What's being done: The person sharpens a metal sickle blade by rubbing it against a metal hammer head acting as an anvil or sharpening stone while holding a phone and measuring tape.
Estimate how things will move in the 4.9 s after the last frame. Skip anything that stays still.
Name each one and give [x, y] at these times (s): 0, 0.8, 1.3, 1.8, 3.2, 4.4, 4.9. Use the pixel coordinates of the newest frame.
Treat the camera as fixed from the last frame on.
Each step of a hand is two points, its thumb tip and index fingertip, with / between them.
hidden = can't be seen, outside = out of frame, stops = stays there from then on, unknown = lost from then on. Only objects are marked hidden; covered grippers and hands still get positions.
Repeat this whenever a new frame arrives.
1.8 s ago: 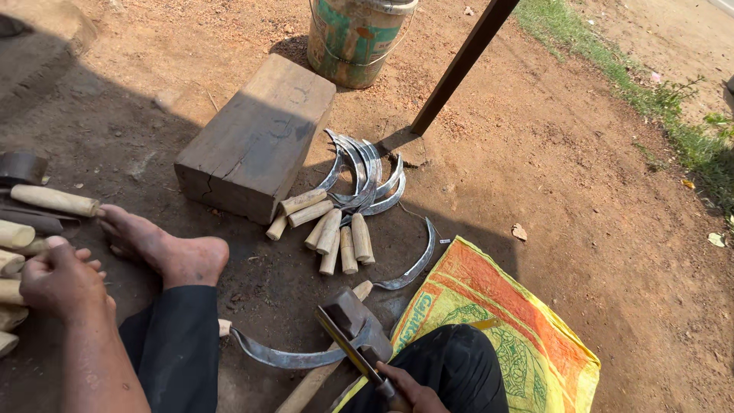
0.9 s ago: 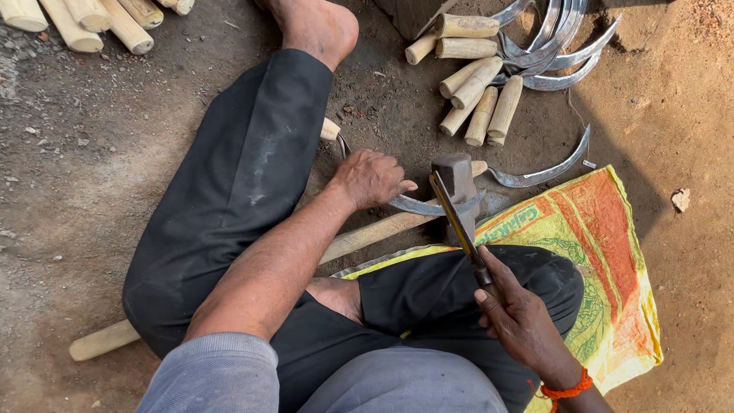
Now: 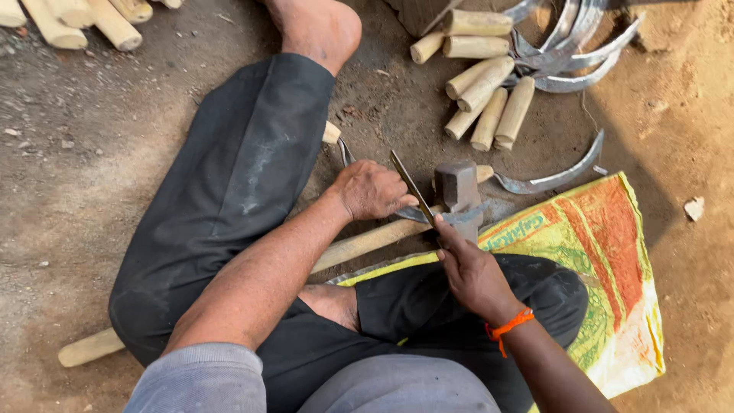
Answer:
metal file with wooden handle: [423, 206] [448, 256] [415, 201] [449, 251] [438, 236] [422, 220] [436, 243]
flat yellow strip: [411, 186] [435, 238] [402, 181] [437, 234] [430, 221] [414, 203] [428, 230]
right hand: [441, 254]/[443, 211] [463, 310]/[462, 260] [432, 245]/[432, 206] [471, 301]/[467, 255] [452, 283]/[452, 240] [439, 274]/[442, 233] [448, 291]/[448, 249]

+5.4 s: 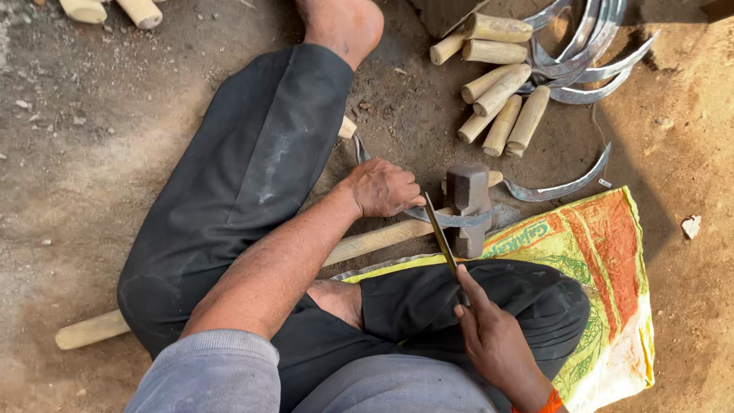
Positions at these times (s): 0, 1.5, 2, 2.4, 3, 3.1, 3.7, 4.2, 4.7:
metal file with wooden handle: [448, 255] [444, 254] [471, 232] [458, 258] [457, 214] [482, 229] [424, 193] [427, 188] [483, 279]
flat yellow strip: [442, 239] [436, 237] [460, 215] [446, 239] [447, 197] [470, 204] hidden hidden [478, 245]
curved sickle with wooden handle: [398, 205] [392, 208] [397, 208] [395, 206] [393, 201] [397, 204] [389, 198] [388, 194] [372, 178]
left hand: [419, 204]/[401, 197] [416, 207]/[399, 198] [423, 203]/[401, 197] [423, 206]/[400, 196] [417, 202]/[395, 192] [416, 200]/[395, 189] [423, 200]/[403, 192] [423, 195]/[405, 188] [463, 263]/[473, 262]
right hand: [455, 302]/[460, 258] [455, 305]/[458, 259] [478, 283]/[480, 241] [470, 307]/[472, 262] [466, 270]/[475, 225] [483, 288]/[492, 240] [438, 244]/[439, 206] [445, 233]/[451, 195] [491, 346]/[468, 304]

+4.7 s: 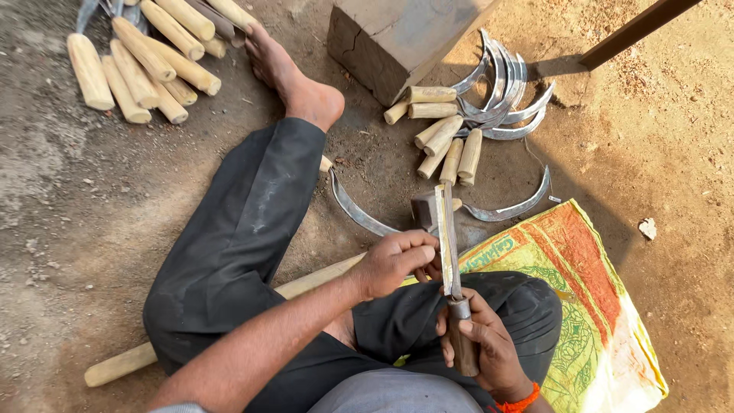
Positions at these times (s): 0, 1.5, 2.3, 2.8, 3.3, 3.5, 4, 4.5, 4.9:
metal file with wooden handle: [452, 266] [454, 285] [504, 310] [429, 261] [428, 267] [431, 269] [427, 269] [417, 271] [434, 246]
flat yellow strip: [442, 237] [474, 289] [521, 304] [424, 275] [405, 240] [405, 242] [401, 234] [399, 229] [420, 211]
left hand: [430, 251]/[442, 255] [413, 311]/[421, 286] [394, 271]/[391, 231] [427, 285]/[437, 275] [412, 247]/[412, 251] [412, 246]/[411, 248] [412, 242]/[408, 248] [407, 238]/[407, 246] [364, 192]/[355, 182]
right hand: [466, 320]/[446, 293] [424, 293]/[421, 303] [471, 333]/[476, 348] [415, 342]/[419, 287] [434, 334]/[436, 294] [429, 338]/[436, 293] [417, 341]/[432, 293] [409, 334]/[421, 291] [426, 300]/[444, 271]

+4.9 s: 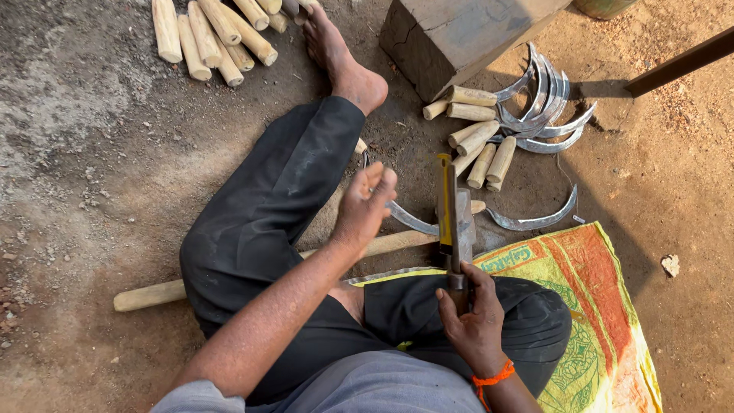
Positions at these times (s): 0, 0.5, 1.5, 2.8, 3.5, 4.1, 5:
metal file with wooden handle: [454, 241] [501, 212] [538, 269] [437, 239] [437, 247] [448, 239] [440, 235]
flat yellow strip: [444, 204] [497, 179] hidden [430, 228] [431, 235] [438, 225] [432, 224]
left hand: [392, 176]/[383, 169] [410, 170]/[399, 171] [415, 195]/[407, 195] [417, 217]/[400, 212] [417, 217]/[404, 213] [421, 218]/[407, 215] [422, 222]/[407, 218]
right hand: [439, 292]/[461, 266] [479, 276]/[506, 247] [541, 288]/[550, 256] [450, 280]/[450, 249] [443, 283]/[443, 249] [460, 274]/[464, 245] [452, 276]/[450, 240]

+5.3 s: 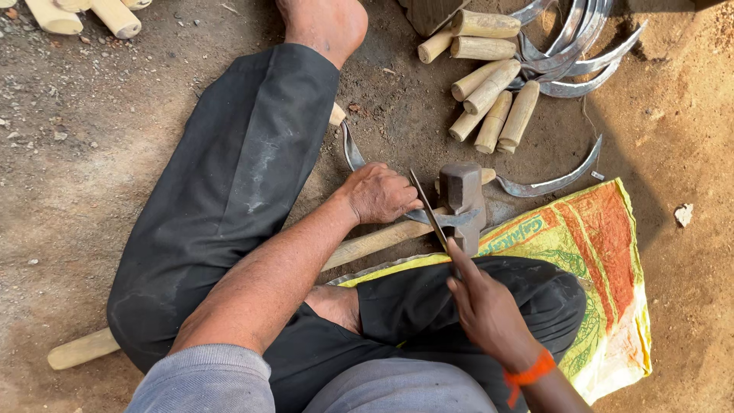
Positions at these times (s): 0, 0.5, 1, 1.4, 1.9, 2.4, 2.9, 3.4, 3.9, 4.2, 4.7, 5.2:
metal file with wooden handle: [437, 227] [450, 250] [446, 242] [448, 252] [437, 230] [419, 201] [421, 201] [436, 233] [447, 255] [425, 216] [458, 203] [430, 203]
flat yellow strip: [429, 212] [441, 237] [438, 228] [440, 237] [429, 214] [409, 179] [411, 180] [426, 214] [439, 238] [415, 193] [450, 189] [418, 183]
right hand: [453, 285]/[455, 241] [460, 298]/[461, 253] [455, 291]/[458, 249] [458, 301]/[460, 256] [447, 279]/[449, 238] [433, 253]/[435, 216] [433, 255]/[435, 217] [445, 287]/[449, 242] [454, 303]/[456, 258] [437, 271]/[440, 229] [471, 265]/[473, 223] [454, 258]/[450, 220]

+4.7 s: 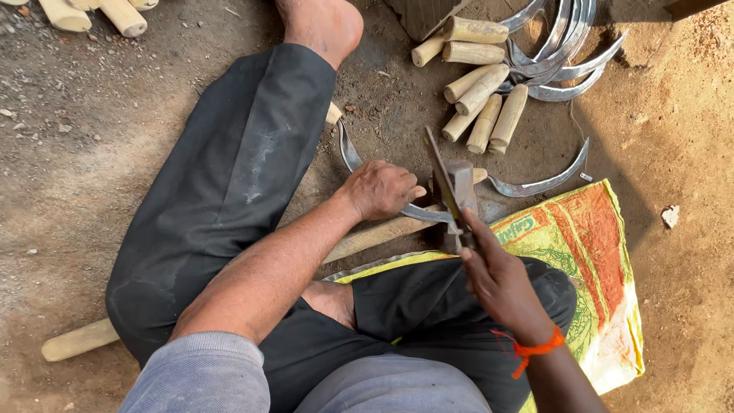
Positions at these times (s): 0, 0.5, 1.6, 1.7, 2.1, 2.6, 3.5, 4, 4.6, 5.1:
metal file with wooden handle: [452, 195] [424, 195] [448, 233] [427, 203] [427, 204] [421, 196] [431, 217] [447, 244] [424, 202] [421, 203]
flat yellow strip: [444, 181] [412, 176] [438, 219] [417, 185] [415, 184] [409, 177] [421, 200] [436, 228] [413, 184] [411, 185]
right hand: [464, 256]/[467, 215] [448, 248]/[444, 211] [462, 278]/[459, 237] [447, 257]/[446, 219] [447, 257]/[446, 219] [440, 249]/[437, 212] [450, 268]/[448, 226] [458, 285]/[455, 241] [440, 254]/[440, 215] [440, 261]/[440, 221]

